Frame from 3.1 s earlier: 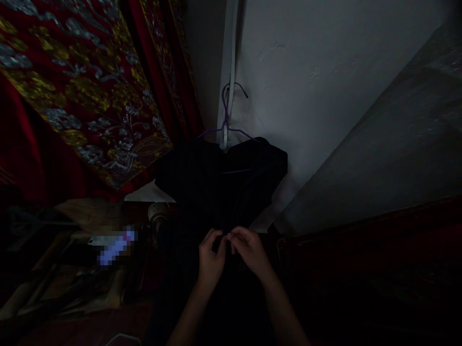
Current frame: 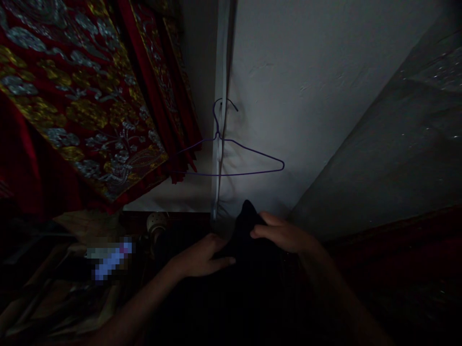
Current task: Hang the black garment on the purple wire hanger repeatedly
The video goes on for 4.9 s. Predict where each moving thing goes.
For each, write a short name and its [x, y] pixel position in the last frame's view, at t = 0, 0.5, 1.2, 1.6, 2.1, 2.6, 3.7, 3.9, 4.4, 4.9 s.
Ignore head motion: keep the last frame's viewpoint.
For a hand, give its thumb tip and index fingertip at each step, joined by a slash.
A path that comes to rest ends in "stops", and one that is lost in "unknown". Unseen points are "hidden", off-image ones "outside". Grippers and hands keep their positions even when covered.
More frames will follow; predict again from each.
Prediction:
black garment: [238, 279] [227, 248] [224, 251] [220, 255] [219, 257] [217, 253] [228, 240] [226, 237] [229, 235] [222, 227]
left hand: [235, 261]/[235, 257] [209, 223]/[208, 224] [180, 211]/[184, 211] [160, 196]/[165, 197] [160, 196]/[165, 190] [160, 191]/[161, 170] [178, 165]/[180, 159] [176, 164]/[176, 161] [189, 156]/[191, 152] [183, 147]/[181, 155]
right hand: [251, 231]/[250, 232] [242, 164]/[237, 164] [265, 178]/[262, 183] [256, 183]/[252, 187] [254, 184]/[252, 189] [251, 186]/[246, 186] [286, 170]/[282, 172] [285, 162]/[285, 155] unknown

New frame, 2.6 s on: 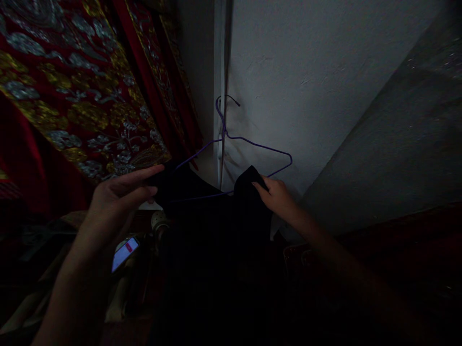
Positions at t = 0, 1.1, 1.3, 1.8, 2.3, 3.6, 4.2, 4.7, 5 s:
black garment: [219, 250] [229, 236] [227, 234] [230, 232] [223, 224] [198, 249] [197, 252] [220, 216] [218, 222]
purple wire hanger: [225, 139] [221, 140] [220, 137] [221, 137] [216, 138] [190, 194] [189, 194] [246, 111] [226, 126]
left hand: [161, 189]/[161, 169] [178, 164]/[180, 157] [177, 163]/[177, 160] [189, 154]/[191, 151] [184, 145]/[181, 154] [200, 188]/[190, 196] [189, 198]/[195, 178] [188, 208]/[184, 198] [207, 200]/[189, 191]
right hand: [252, 183]/[247, 183] [288, 167]/[284, 169] [286, 158]/[286, 151] unknown

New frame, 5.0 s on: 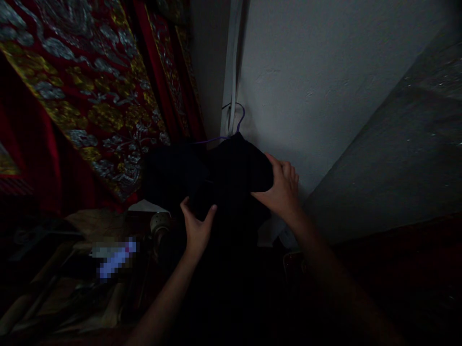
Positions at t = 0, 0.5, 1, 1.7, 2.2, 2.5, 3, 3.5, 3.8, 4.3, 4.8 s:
black garment: [222, 226] [219, 226] [219, 219] [221, 223] [220, 220] [226, 222] [221, 226] [214, 234] [214, 242] [229, 276] [239, 254]
left hand: [212, 203]/[194, 194] [210, 213]/[206, 211] [220, 225]/[216, 219] [222, 241]/[219, 235] [222, 235]/[225, 237] [217, 202]/[219, 186] [197, 156]/[199, 158] [174, 213]/[177, 216] [193, 217]/[198, 216] [223, 222]/[230, 217] [223, 237]/[217, 240]
right hand: [252, 186]/[265, 154] [260, 215]/[269, 207] [223, 223]/[222, 233] [216, 233]/[216, 247] [242, 158]/[243, 168] [232, 174]/[230, 187] [223, 185]/[223, 197] [223, 230]/[224, 244] [222, 235]/[228, 228] [233, 229]/[232, 222] [265, 187]/[256, 177]

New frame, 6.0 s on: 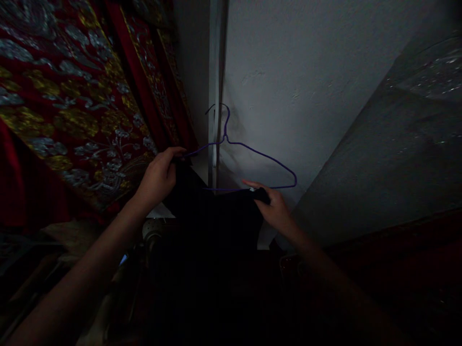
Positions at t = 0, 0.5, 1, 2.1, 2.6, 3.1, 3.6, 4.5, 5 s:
black garment: [209, 250] [222, 236] [217, 235] [195, 283] [200, 269] [212, 220] [215, 230] [209, 236] [209, 237]
purple wire hanger: [224, 143] [217, 144] [214, 145] [184, 201] [165, 191] [212, 118] [211, 144] stops
left hand: [175, 166]/[187, 154] [168, 153]/[165, 153] [172, 164]/[176, 160] [204, 212]/[205, 216] [172, 198]/[167, 211] [205, 220]/[212, 199] [215, 235]/[216, 233] [219, 260]/[219, 254] [217, 260]/[215, 254]

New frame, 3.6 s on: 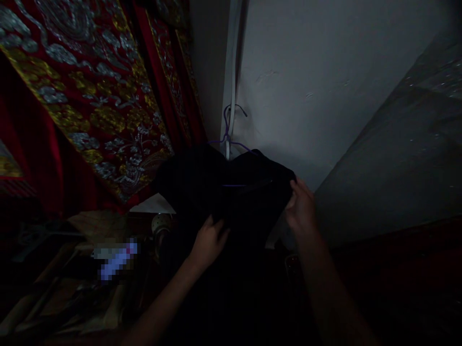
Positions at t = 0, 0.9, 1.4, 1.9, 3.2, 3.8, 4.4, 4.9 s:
black garment: [225, 226] [220, 231] [220, 231] [220, 228] [209, 234] [228, 275] [223, 255] [212, 245]
left hand: [226, 230]/[226, 228] [230, 254]/[230, 249] [228, 254]/[226, 248] [223, 255]/[227, 252] [174, 207]/[176, 211] [231, 214]/[232, 213] [213, 228]/[212, 228] [177, 196]/[177, 198]

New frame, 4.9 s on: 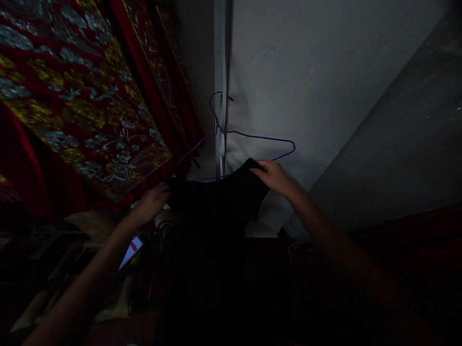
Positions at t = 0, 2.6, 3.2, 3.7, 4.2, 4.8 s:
black garment: [211, 240] [218, 229] [218, 254] [215, 261] [225, 227] [218, 218]
purple wire hanger: [220, 133] [217, 134] [175, 170] [204, 200] [254, 134] [225, 131]
left hand: [172, 193]/[173, 194] [172, 163]/[176, 162] [190, 156]/[194, 165] [245, 179]/[265, 197] unknown
right hand: [249, 169]/[251, 175] [298, 153]/[280, 159] [285, 175]/[252, 174] [236, 212]/[234, 179] [279, 182]/[288, 152] [242, 196]/[252, 170]

